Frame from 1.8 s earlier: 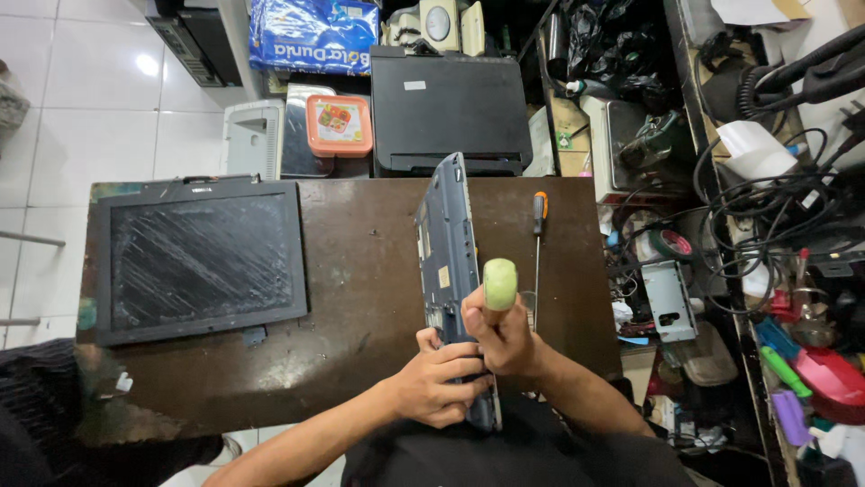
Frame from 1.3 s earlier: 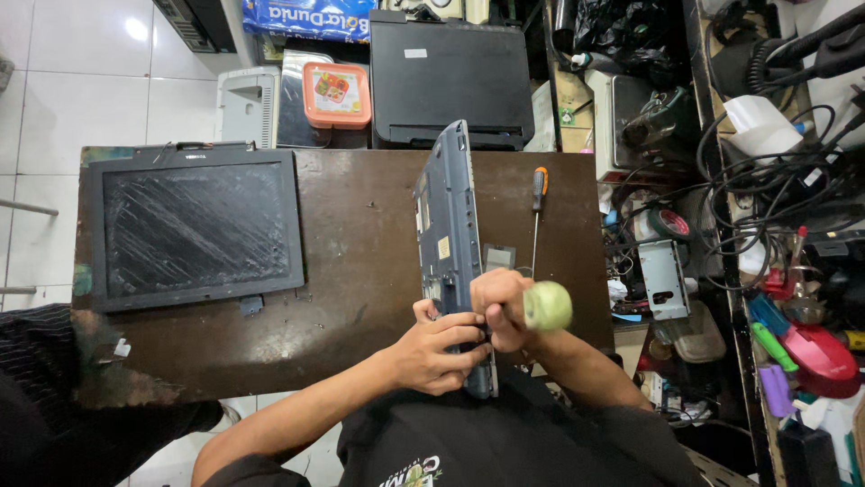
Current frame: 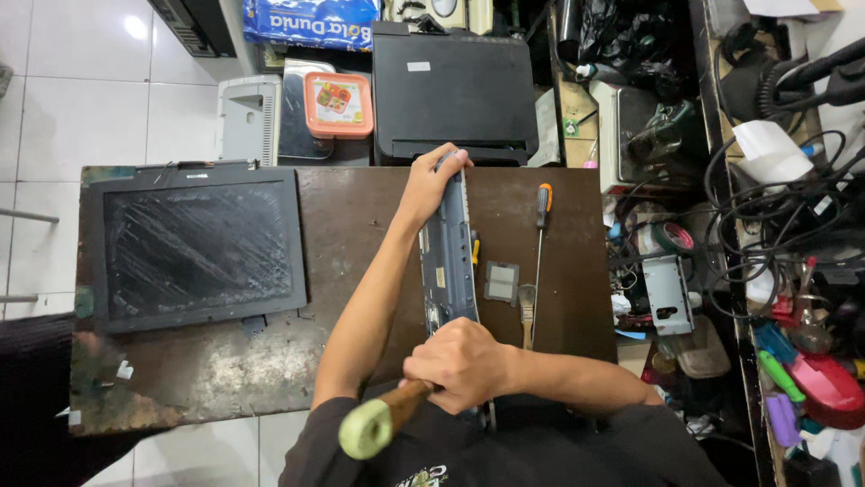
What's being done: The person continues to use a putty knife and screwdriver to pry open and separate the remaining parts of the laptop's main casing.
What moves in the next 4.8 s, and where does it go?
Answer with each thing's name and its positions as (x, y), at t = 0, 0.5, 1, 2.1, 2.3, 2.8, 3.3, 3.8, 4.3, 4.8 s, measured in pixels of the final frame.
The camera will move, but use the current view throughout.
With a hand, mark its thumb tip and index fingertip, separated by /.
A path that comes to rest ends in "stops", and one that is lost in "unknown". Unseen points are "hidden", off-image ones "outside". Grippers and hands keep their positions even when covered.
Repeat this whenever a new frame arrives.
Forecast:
blue-gray laptop base casing: (450, 271) (453, 283) (456, 285) (445, 282) (446, 281) (446, 277) (442, 282) (448, 295) (446, 300) (448, 302)
putty knife with green-tipped wooden handle: (403, 400) (530, 386) (568, 373) (447, 421) (405, 415) (379, 406) (461, 400) (527, 283) (533, 267) (501, 311)
left hand: (464, 153)/(468, 172) (461, 155)/(465, 174) (458, 155)/(462, 174) (439, 153)/(443, 166) (439, 154)/(443, 174) (440, 154)/(442, 174) (433, 154)/(439, 168) (435, 153)/(440, 168) (430, 158)/(439, 168) (452, 153)/(455, 174)
right hand: (406, 383)/(424, 376) (481, 375)/(501, 369) (520, 356)/(512, 363) (438, 392)/(462, 392) (424, 391)/(433, 381) (417, 399)/(419, 371) (437, 385)/(461, 391) (495, 294)/(498, 318) (496, 287)/(495, 296) (473, 313)/(449, 291)

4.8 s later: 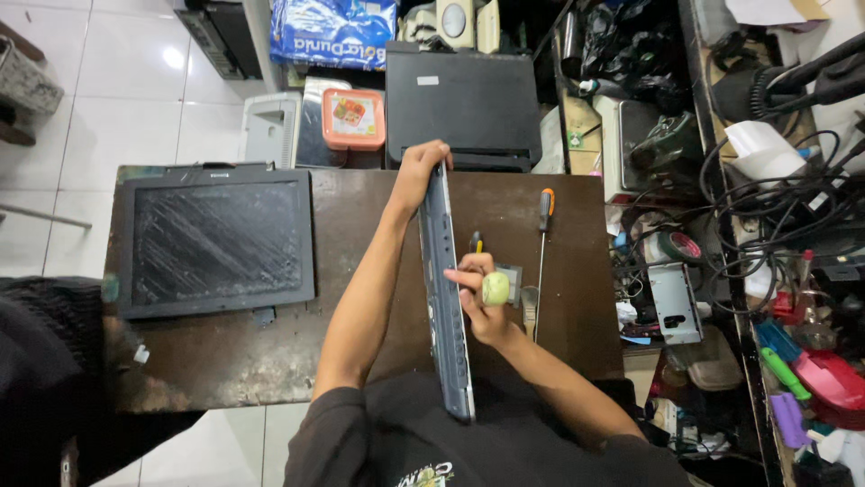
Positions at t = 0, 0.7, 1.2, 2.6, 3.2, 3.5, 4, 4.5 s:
putty knife with green-tipped wooden handle: (492, 291) (539, 190) (510, 176) (496, 232) (503, 227) (488, 232) (486, 285) (504, 242)
right hand: (465, 293)/(443, 272) (521, 185)/(500, 207) (486, 174)/(476, 200) (446, 216)/(455, 250) (458, 213)/(467, 245) (440, 217)/(451, 247) (434, 253)/(451, 275) (455, 226)/(463, 256)

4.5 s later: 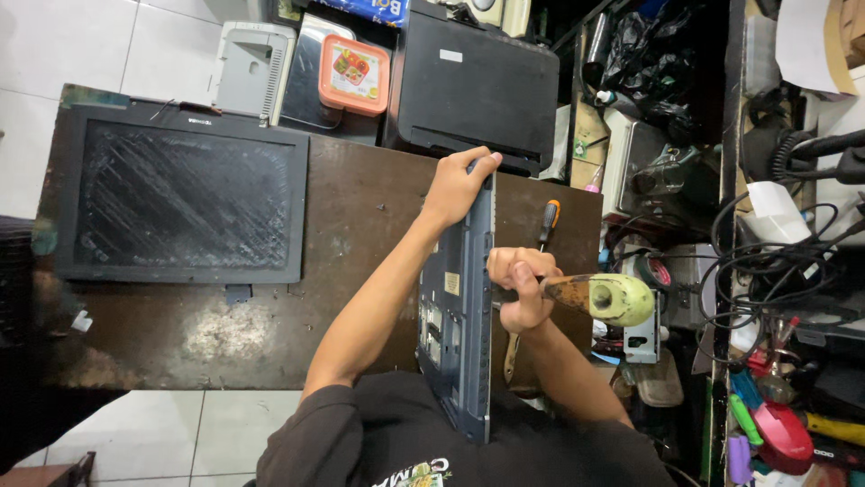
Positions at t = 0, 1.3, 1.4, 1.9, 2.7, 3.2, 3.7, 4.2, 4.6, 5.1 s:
blue-gray laptop base casing: (458, 298) (461, 295) (462, 296) (465, 297) (466, 284) (469, 296) (469, 266) (462, 290) stops
putty knife with green-tipped wooden handle: (568, 291) (548, 283) (522, 288) (579, 341) (420, 317) (600, 320) (450, 328) (521, 328) (576, 286) (564, 299)
right hand: (516, 263)/(513, 293) (497, 252)/(492, 277) (479, 252)/(495, 282) (525, 304)/(515, 326) (423, 303)/(454, 307) (535, 300)/(530, 318) (450, 297)/(468, 312) (476, 294)/(491, 315) (521, 270)/(518, 290) (509, 277)/(510, 301)

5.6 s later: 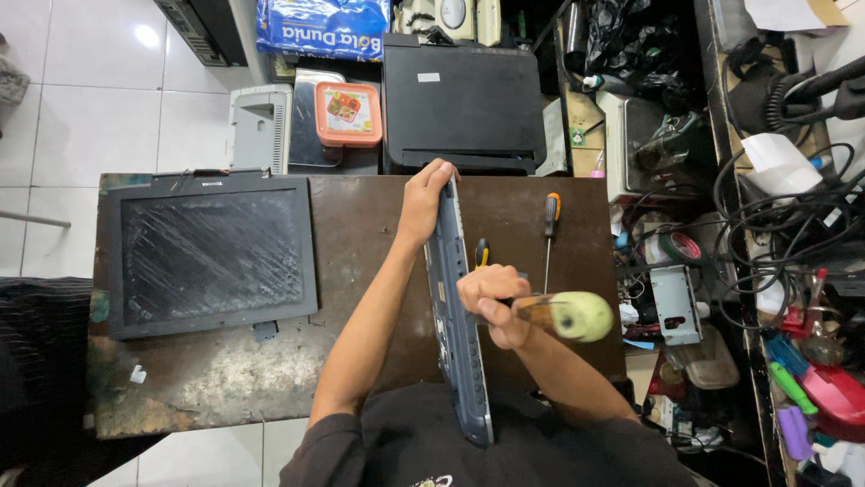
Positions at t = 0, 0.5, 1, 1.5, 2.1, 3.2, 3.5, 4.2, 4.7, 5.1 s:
blue-gray laptop base casing: (456, 303) (458, 299) (456, 302) (466, 291) (476, 301) (491, 300) (491, 299) (488, 306) (488, 310) (481, 310)
putty knife with green-tipped wooden handle: (541, 311) (542, 319) (567, 334) (501, 332) (517, 328) (551, 317) (548, 315) (559, 289) (465, 235) (660, 310)
yellow and black screwdriver: (481, 254) (481, 254) (481, 254) (481, 254) (481, 254) (481, 254) (481, 254) (481, 254) (529, 271) (595, 295)
left hand: (451, 163)/(459, 179) (467, 336)/(424, 263) (485, 368)/(448, 289) (500, 357)/(463, 286) (499, 359)/(464, 291) (517, 363)/(498, 287) (517, 364)/(500, 289) (512, 369)/(499, 296) (512, 373)/(492, 294) (507, 375)/(488, 297)
right hand: (480, 301)/(489, 321) (480, 302)/(490, 325) (514, 324)/(503, 339) (487, 390)/(491, 336) (493, 384)/(494, 328) (506, 369)/(531, 322) (504, 370)/(526, 320) (526, 320)/(534, 300) (467, 262)/(475, 239) (604, 307)/(617, 275)

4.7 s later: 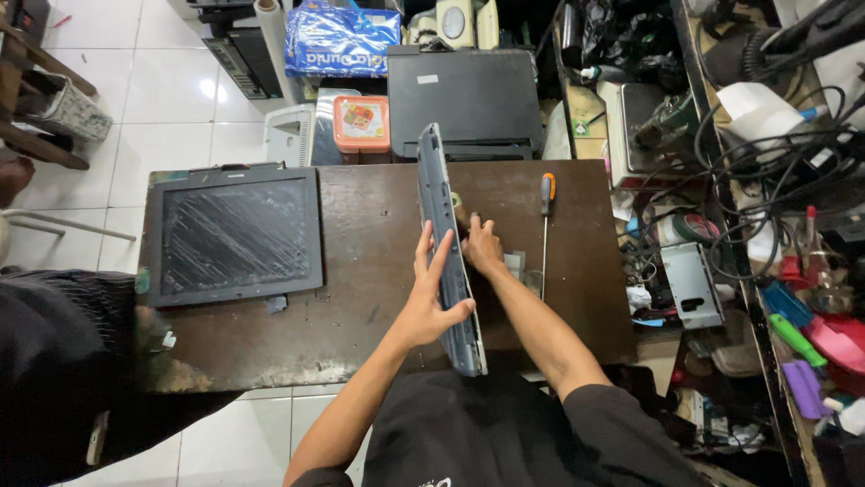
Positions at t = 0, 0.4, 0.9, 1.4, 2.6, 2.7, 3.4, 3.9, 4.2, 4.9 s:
blue-gray laptop base casing: (450, 249) (445, 250) (445, 250) (445, 249) (436, 252) (433, 251) (426, 243) stops
putty knife with green-tipped wooden handle: (461, 215) (616, 240) (585, 294) (545, 349) (493, 321) (498, 310) (495, 187) (496, 195) (476, 214) (476, 224)
yellow and black screwdriver: (509, 238) (555, 233) (530, 266) (501, 290) (454, 294) (447, 290) stops
left hand: (475, 309)/(454, 234) (472, 312)/(451, 237) (471, 312)/(453, 236) (472, 310)/(453, 236) (422, 162)/(392, 122) (438, 141)/(430, 118) (437, 144)/(428, 130) stops
right hand: (464, 241)/(471, 220) (561, 242)/(575, 212) (528, 282)/(567, 261) (485, 313)/(493, 304) (451, 304)/(465, 304) (462, 295)/(477, 296) (466, 205)/(463, 217) (469, 215)/(472, 205) (438, 232)/(445, 222) (432, 239)/(441, 233)

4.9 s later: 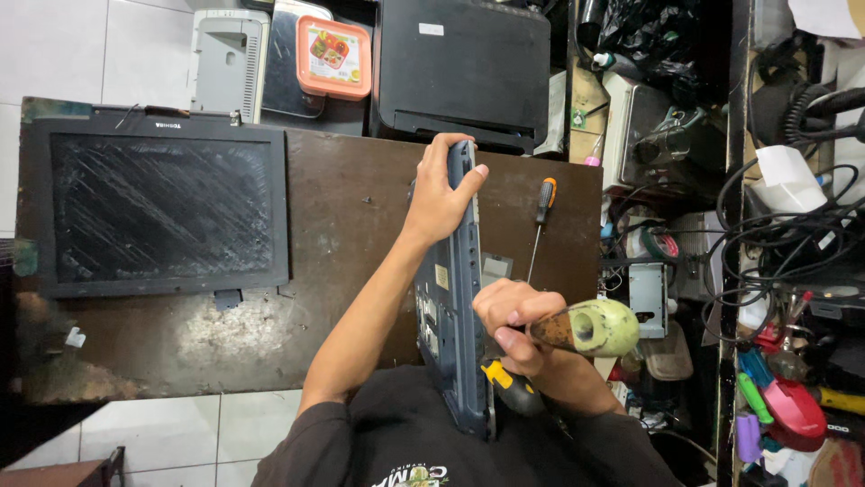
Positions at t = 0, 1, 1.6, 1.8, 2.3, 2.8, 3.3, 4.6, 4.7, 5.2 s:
putty knife with green-tipped wooden handle: (561, 329) (615, 322) (571, 375) (557, 379) (542, 316) (543, 263) (555, 251) (537, 380) (542, 382) (542, 272)
yellow and black screwdriver: (507, 383) (507, 383) (516, 363) (509, 362) (492, 313) (499, 271) (504, 270) (488, 349) (493, 347) (500, 259)
left hand: (483, 170)/(470, 143) (480, 168)/(468, 137) (488, 139)/(485, 152) (487, 143)/(485, 148) (476, 142)/(477, 144) (483, 144)/(483, 146) (484, 140)/(488, 143) (468, 133)/(468, 151) (469, 134)/(469, 150) (475, 138)/(476, 146)
right hand: (498, 331)/(513, 329) (555, 315)/(538, 320) (478, 344)/(517, 347) (472, 337)/(502, 348) (453, 307)/(486, 317) (455, 273)/(491, 265) (464, 273)/(505, 248) (450, 330)/(472, 333) (456, 328)/(479, 331) (464, 249)/(488, 250)

